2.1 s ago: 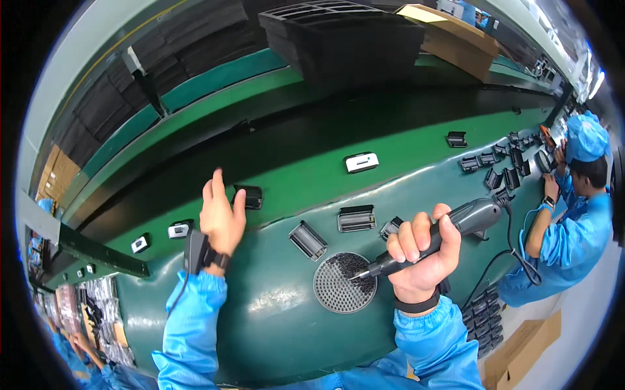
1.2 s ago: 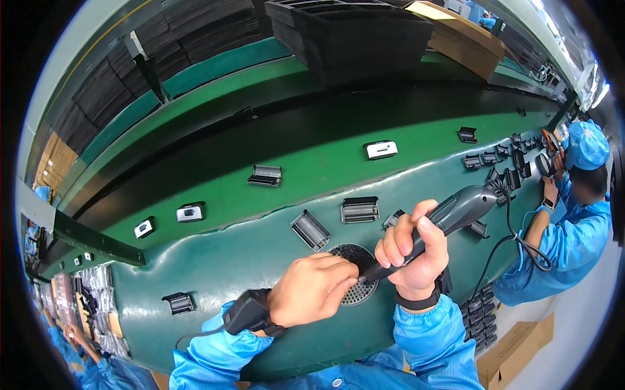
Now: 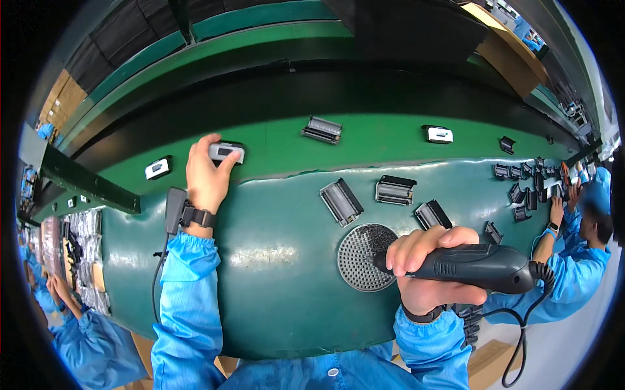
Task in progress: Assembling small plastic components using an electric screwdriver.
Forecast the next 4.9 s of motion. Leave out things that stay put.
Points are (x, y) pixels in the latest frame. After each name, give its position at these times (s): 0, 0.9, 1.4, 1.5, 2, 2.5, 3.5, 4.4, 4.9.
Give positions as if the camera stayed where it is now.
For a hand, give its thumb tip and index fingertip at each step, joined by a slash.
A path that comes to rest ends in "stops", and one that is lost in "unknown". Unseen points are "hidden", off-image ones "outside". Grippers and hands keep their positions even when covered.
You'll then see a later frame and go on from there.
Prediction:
black electric screwdriver: (464, 265) (428, 286) (426, 282) (426, 281) (389, 324) (386, 325) (381, 328) (443, 292) (435, 291)
black and white plastic housing: (226, 152) (299, 267) (307, 275) (306, 275) (298, 275) (298, 274) (302, 276) (305, 275) (300, 272)
left hand: (231, 153)/(218, 136) (298, 309)/(309, 301) (309, 323)/(323, 301) (310, 322)/(324, 301) (310, 311)/(320, 299) (312, 310)/(319, 299) (312, 315)/(324, 299) (303, 319)/(307, 288) (302, 317)/(306, 285)
right hand: (486, 310)/(449, 236) (448, 342)/(439, 265) (444, 331)/(432, 257) (449, 336)/(437, 261) (408, 386)/(389, 318) (382, 377)/(378, 315) (354, 358)/(372, 321) (462, 340)/(453, 274) (455, 340)/(446, 273)

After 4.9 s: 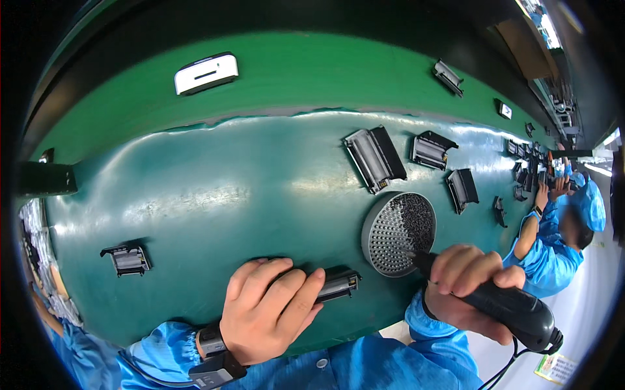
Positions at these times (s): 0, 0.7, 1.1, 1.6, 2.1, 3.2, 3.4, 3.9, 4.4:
black electric screwdriver: (488, 296) (441, 342) (439, 339) (436, 351) (493, 295) (408, 369) (397, 370) (385, 373) (380, 372)
right hand: (504, 348)/(506, 280) outside/(455, 342) outside/(463, 343) outside/(432, 342) (501, 353)/(518, 279) outside/(435, 368) outside/(422, 367) outside/(403, 387) (344, 386)/(373, 365)

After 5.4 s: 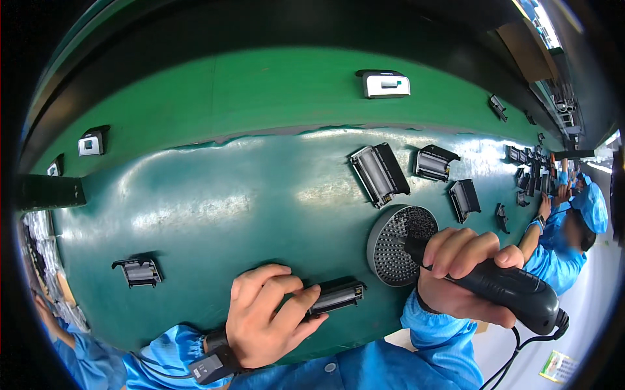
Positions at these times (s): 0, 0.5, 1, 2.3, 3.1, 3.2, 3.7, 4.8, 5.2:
black electric screwdriver: (486, 279) (491, 268) (486, 303) (380, 379) (508, 349) (541, 269) (538, 223) (530, 216) (529, 219)
black and white plastic housing: (332, 296) (333, 296) (325, 299) (319, 301) (324, 327) (332, 339) (343, 60) (384, 58) (506, 93)
left hand: (314, 319)/(309, 296) (314, 319)/(313, 295) (318, 318)/(314, 291) (319, 320)/(323, 288) (320, 314)/(328, 288) (310, 315)/(321, 290) (269, 78)/(276, 38) (283, 60)/(297, 36) (414, 269)/(427, 217)
right hand: (505, 334)/(510, 253) (520, 317)/(515, 237) (514, 358)/(522, 290) outside/(392, 385) (497, 389)/(526, 339) (552, 318)/(571, 250) (553, 246)/(547, 202) (547, 233)/(535, 193) (545, 237)/(534, 196)

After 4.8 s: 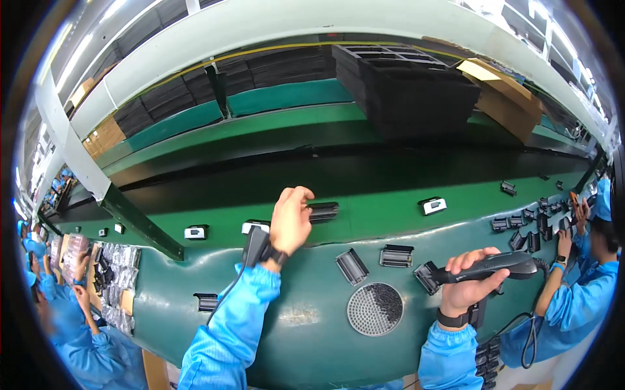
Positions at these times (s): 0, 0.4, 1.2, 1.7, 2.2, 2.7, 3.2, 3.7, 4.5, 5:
black electric screwdriver: (486, 267) (490, 271) (484, 272) (484, 271) (480, 273) (474, 272) (475, 274) (472, 274) stops
round perforated screw tray: (375, 309) (375, 309) (339, 326) (352, 336) (349, 336) (331, 325) (330, 325) (335, 332) (332, 336) (322, 326)
black and white plastic housing: (322, 211) (338, 212) stops
left hand: (305, 210)/(309, 198) (385, 325)/(384, 287) (342, 354)/(334, 303) (353, 364)/(350, 313) (351, 364)/(346, 318) (334, 353)/(326, 294) (337, 358)/(330, 300) (337, 360)/(330, 302) (331, 363)/(325, 307) (325, 358)/(310, 301)
right hand: (511, 273)/(488, 247) (513, 277)/(490, 250) (512, 278)/(488, 249) (511, 277)/(488, 250) (509, 277)/(485, 250) (505, 279)/(479, 249) (506, 281)/(478, 251) (502, 279)/(475, 251) (488, 282)/(464, 255) (493, 285)/(468, 252)

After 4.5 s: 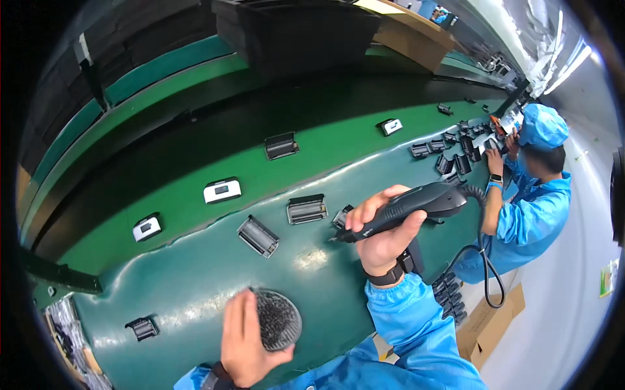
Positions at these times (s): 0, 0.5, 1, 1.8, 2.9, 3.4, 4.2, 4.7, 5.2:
black electric screwdriver: (402, 210) (402, 212) (404, 213) (402, 212) (400, 216) (398, 216) (401, 211) (410, 219) (390, 211)
round perforated screw tray: (271, 320) (254, 313) (255, 309) (250, 308) (257, 314) (277, 322) (280, 306) (299, 303) (300, 296)
left hand: (287, 348)/(247, 293) (277, 344)/(228, 291) (281, 337)/(229, 282) (272, 332)/(222, 280) (287, 340)/(210, 289) (297, 349)/(260, 300) (286, 329)/(264, 263) (300, 340)/(290, 269) (296, 332)/(259, 267)
right hand: (431, 217)/(389, 190) (439, 220)/(393, 186) (447, 216)/(402, 184) (443, 215)/(398, 183) (443, 217)/(397, 185) (440, 217)/(396, 186) (431, 209)/(394, 184) (445, 221)/(405, 195) (403, 212)/(369, 194)

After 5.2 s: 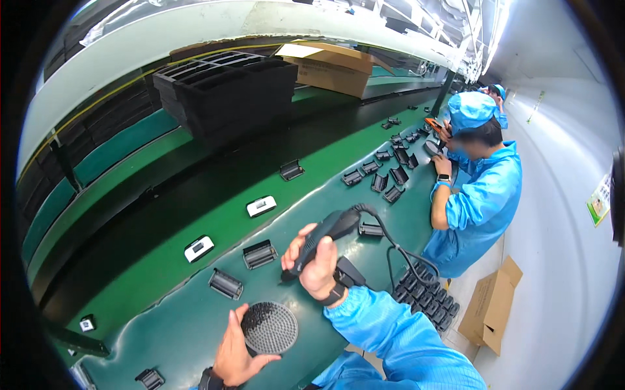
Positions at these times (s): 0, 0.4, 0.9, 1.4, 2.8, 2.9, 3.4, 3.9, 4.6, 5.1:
black electric screwdriver: (320, 241) (327, 249) (351, 255) (328, 331) (311, 328) (311, 328) (303, 347) (294, 350) (295, 347) (273, 353)
round perforated screw tray: (270, 329) (280, 307) stops
black plastic housing: (226, 284) (226, 284) (231, 295) (242, 351) (264, 347) stops
left hand: (279, 362)/(227, 309) (275, 356)/(261, 307) (231, 313)/(233, 300) (283, 361)/(254, 349) (266, 365)/(268, 348) (265, 365)/(267, 348) (266, 367)/(263, 358) stops
right hand: (329, 238)/(301, 231) (346, 254)/(312, 241) (394, 251)/(350, 230) (380, 355)/(326, 320) (349, 360)/(307, 316) (349, 361)/(306, 317) (342, 380)/(296, 345) outside/(284, 352) (319, 379)/(288, 342) outside/(264, 348)

